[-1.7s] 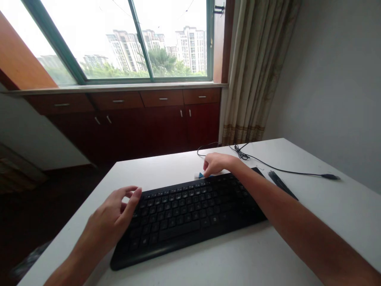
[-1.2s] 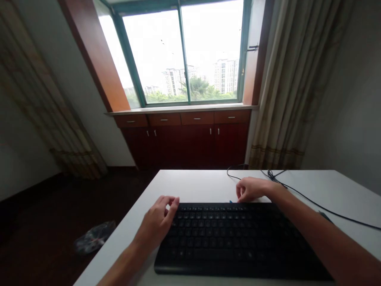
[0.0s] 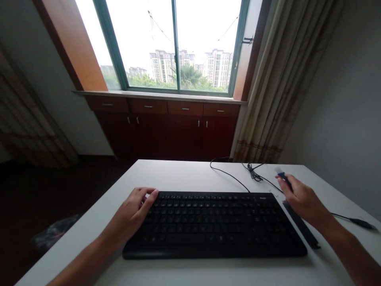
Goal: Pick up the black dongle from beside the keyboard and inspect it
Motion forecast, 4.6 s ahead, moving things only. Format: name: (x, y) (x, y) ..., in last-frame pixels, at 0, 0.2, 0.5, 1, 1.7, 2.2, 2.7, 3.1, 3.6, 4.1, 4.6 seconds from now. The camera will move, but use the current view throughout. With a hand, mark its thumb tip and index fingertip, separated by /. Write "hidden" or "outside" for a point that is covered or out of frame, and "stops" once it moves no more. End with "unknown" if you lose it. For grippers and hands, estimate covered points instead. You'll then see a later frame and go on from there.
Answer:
small blue cleaning brush: (286, 181) (293, 187) (281, 192) (291, 185) (298, 192) (296, 200) stops
black stick-shaped keycap puller (dongle): (301, 225) (301, 225) (301, 225) (301, 225) (301, 225) (301, 225) (304, 211) (260, 228) (146, 242) (138, 199) (183, 222)
left hand: (155, 193)/(156, 192) (155, 190)/(155, 191) (154, 190)/(155, 191) (153, 189)/(154, 190) (156, 192)/(156, 191) (155, 191)/(155, 193) (157, 191)/(157, 193) (164, 215)/(166, 210) (179, 241)/(185, 226) (165, 212)/(177, 206) (167, 248)/(179, 224)
right hand: (278, 180)/(278, 180) (282, 183)/(285, 189) (269, 190)/(271, 192) (280, 180)/(284, 185) (290, 188)/(290, 189) (292, 209)/(302, 217) (287, 192)/(292, 203) (256, 197)/(253, 206) (190, 223)/(188, 216) (170, 218)/(172, 208) (179, 254)/(180, 227)

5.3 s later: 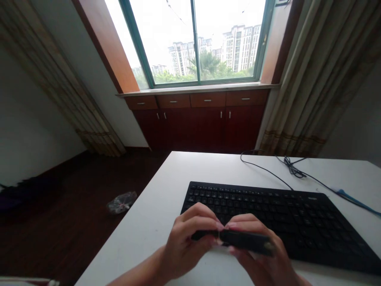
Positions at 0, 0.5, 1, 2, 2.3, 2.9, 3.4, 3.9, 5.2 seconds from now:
black stick-shaped keycap puller (dongle): (245, 241) (260, 224) (281, 200) (213, 166) (213, 165) (216, 171) (209, 173) (214, 173) (203, 172)
left hand: (216, 239)/(221, 228) (226, 243)/(224, 231) (183, 235)/(201, 182) (192, 249)/(206, 184) (195, 194)/(202, 192) (198, 199)/(203, 195) (197, 198)/(203, 195) (208, 206)/(210, 185) (193, 180)/(202, 173)
right hand: (234, 250)/(233, 230) (260, 220)/(251, 221) (280, 194)/(272, 193) (205, 158)/(208, 177) (200, 157)/(210, 172) (204, 162)/(212, 177) (198, 166)/(205, 183) (203, 166)/(209, 181) (195, 168)/(196, 182)

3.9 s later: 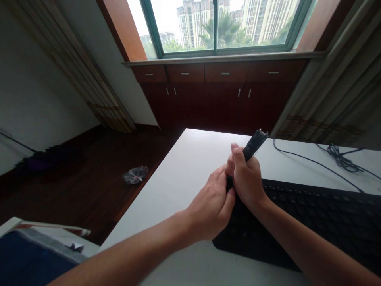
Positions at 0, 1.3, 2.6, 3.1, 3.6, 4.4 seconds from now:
black stick-shaped keycap puller (dongle): (247, 154) (232, 152) (255, 149) (246, 154) (254, 152) (240, 143)
black keycap: hidden hidden (223, 174) (213, 166) hidden hidden
left hand: (236, 192)/(238, 168) (220, 160)/(227, 153) (225, 177)/(227, 173) (216, 171)/(219, 168) (224, 182)/(229, 180) (222, 184)/(229, 183)
right hand: (235, 144)/(238, 163) (223, 146)/(222, 162) (240, 138)/(245, 157) (231, 144)/(239, 162) (238, 142)/(247, 160) (242, 132)/(237, 143)

